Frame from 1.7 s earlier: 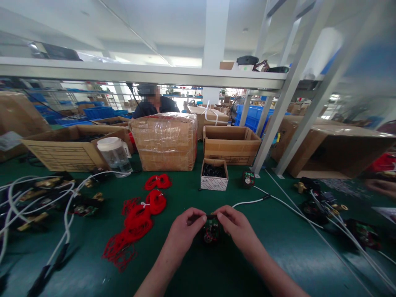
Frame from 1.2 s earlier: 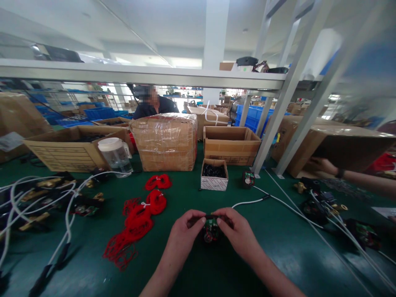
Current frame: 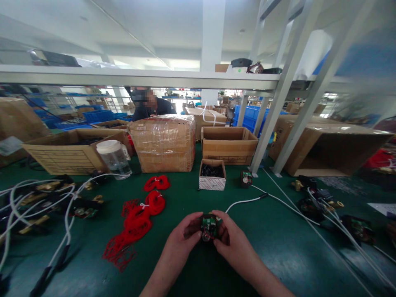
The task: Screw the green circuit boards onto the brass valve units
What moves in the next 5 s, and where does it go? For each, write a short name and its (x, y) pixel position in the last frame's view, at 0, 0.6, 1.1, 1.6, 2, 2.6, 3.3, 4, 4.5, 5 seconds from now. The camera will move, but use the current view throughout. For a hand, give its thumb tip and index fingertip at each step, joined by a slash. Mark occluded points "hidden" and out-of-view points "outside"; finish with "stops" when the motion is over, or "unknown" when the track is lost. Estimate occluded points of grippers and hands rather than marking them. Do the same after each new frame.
small black plastic part: hidden hidden hidden hidden hidden (224, 194) (231, 231) (222, 233) (220, 233) (218, 232)
left hand: (202, 236)/(203, 216) (204, 244)/(203, 215) (201, 251)/(202, 214) (205, 247)/(201, 218) (202, 248)/(201, 218) (202, 246)/(201, 217) stops
right hand: (218, 243)/(212, 214) (214, 242)/(211, 213) (221, 244)/(213, 213) (226, 181)/(222, 179) (206, 170)/(209, 167) (226, 192)/(223, 195) (234, 235)/(229, 224) (223, 237)/(223, 231) (220, 239)/(220, 233) (221, 240)/(217, 233)

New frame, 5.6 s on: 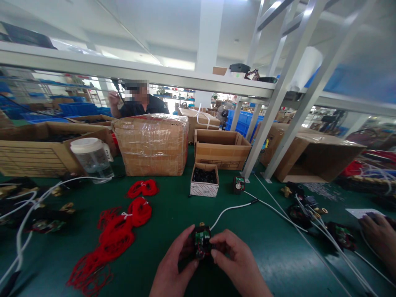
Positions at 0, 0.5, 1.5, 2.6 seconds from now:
black valve unit with green circuit board and white cable: (202, 243) (203, 243) (200, 244) (230, 219)
right hand: (214, 254)/(209, 246) (216, 247)/(214, 243) (210, 245)/(212, 254) (264, 230)/(250, 216)

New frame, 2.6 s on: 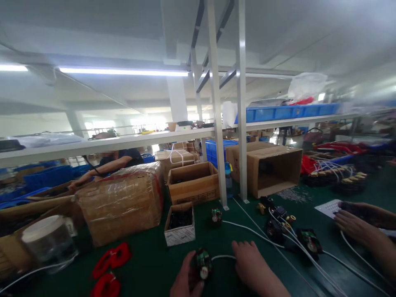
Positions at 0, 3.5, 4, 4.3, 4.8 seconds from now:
black valve unit with green circuit board and white cable: (202, 265) (234, 219) stops
right hand: (244, 264)/(230, 251) (194, 285)/(192, 284) (205, 267)/(208, 274) (203, 285)/(199, 289) outside/(179, 286)

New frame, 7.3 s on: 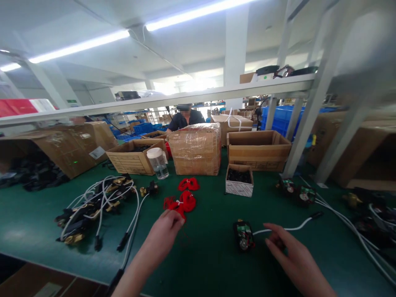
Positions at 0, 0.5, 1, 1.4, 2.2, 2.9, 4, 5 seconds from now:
thin red rubber ring: (182, 221) (207, 213) (228, 219) (241, 228) (239, 224) (237, 222) (247, 228) (244, 233)
left hand: (184, 218)/(182, 226) (209, 210)/(209, 212) (230, 213)/(228, 216) (244, 220)/(242, 227) (236, 222)/(236, 224) (240, 208)/(241, 223) (250, 227)/(249, 229) (238, 232)/(238, 237)
right hand: (269, 242)/(264, 229) (261, 238)/(253, 223) (251, 231)/(244, 226) (245, 235)/(245, 233) (247, 227)/(246, 229) (241, 239)/(238, 234) (253, 235)/(248, 233) (253, 235)/(253, 235)

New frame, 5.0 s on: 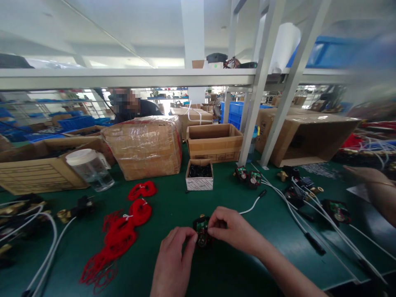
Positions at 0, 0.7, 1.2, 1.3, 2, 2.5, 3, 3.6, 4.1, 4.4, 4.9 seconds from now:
thin red rubber ring: (203, 233) (202, 226) (202, 224) (203, 224) (202, 221) (202, 220) (201, 220) hidden hidden hidden hidden
left hand: (196, 235)/(197, 239) (195, 227)/(198, 227) (196, 226)/(200, 226) (196, 225)/(200, 225) (195, 223)/(197, 224) (195, 222)/(198, 223) (195, 222)/(198, 223) (194, 223)/(198, 223) (193, 225)/(198, 222) (192, 225)/(198, 223) (191, 231)/(197, 222)
right hand: (211, 232)/(211, 232) (211, 226)/(210, 229) (212, 225)/(210, 227) (212, 224)/(210, 226) (210, 221)/(208, 218) (208, 217)/(206, 220) (208, 217)/(205, 221) (208, 219)/(206, 219) (208, 218)/(206, 218) (209, 218)/(206, 218) (211, 223)/(206, 218)

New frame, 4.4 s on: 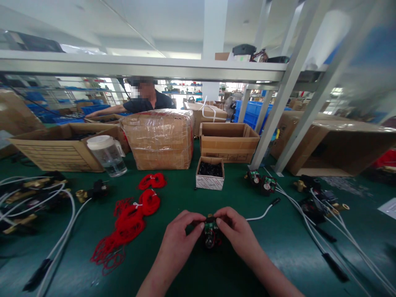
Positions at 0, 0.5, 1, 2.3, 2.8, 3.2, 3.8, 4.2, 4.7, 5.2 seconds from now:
right hand: (219, 220)/(215, 219) (220, 225)/(215, 219) (221, 225)/(214, 219) (215, 220)/(212, 221) (216, 221)/(213, 221) (222, 216)/(217, 219) (222, 226)/(221, 230) (223, 225)/(223, 230) (215, 225)/(211, 221) (212, 224)/(209, 222)

